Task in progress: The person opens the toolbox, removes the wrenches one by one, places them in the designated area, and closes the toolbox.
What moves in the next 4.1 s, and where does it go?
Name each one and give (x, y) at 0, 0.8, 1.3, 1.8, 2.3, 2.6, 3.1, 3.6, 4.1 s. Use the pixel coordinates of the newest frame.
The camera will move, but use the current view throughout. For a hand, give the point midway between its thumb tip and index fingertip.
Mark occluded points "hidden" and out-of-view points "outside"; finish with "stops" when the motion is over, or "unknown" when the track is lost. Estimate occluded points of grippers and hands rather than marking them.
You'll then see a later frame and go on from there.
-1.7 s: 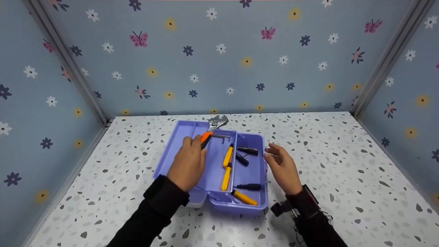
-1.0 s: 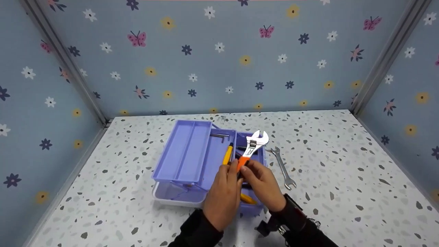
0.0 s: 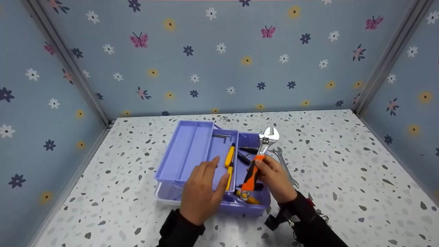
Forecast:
orange-handled adjustable wrench: (258, 163) (296, 146) (315, 156) (320, 165) stops
left hand: (219, 163) (159, 155) stops
right hand: (249, 159) (287, 144) (305, 149) (307, 161) (309, 163) (313, 167) (314, 170) (312, 163) (281, 146)

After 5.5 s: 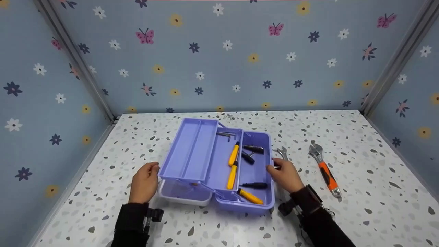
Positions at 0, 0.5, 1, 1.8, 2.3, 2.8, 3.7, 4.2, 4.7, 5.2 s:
purple toolbox with white lid: (219, 165) (219, 165) (220, 164) (221, 163) (227, 160) (237, 161) (237, 162) (237, 166) stops
left hand: (154, 161) (165, 176) (163, 173) (164, 156) (181, 141) (206, 141) (251, 168) (256, 179) stops
right hand: (261, 160) (261, 160) (261, 160) (262, 160) (262, 159) (265, 159) (258, 159) (258, 159) (262, 160) (254, 169)

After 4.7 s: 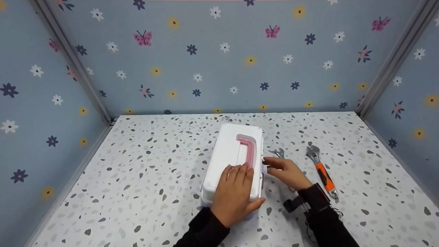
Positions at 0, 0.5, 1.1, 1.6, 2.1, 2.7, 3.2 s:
right hand: (259, 162) (252, 170) (263, 169) (265, 161) (258, 158) (256, 161) (255, 162)

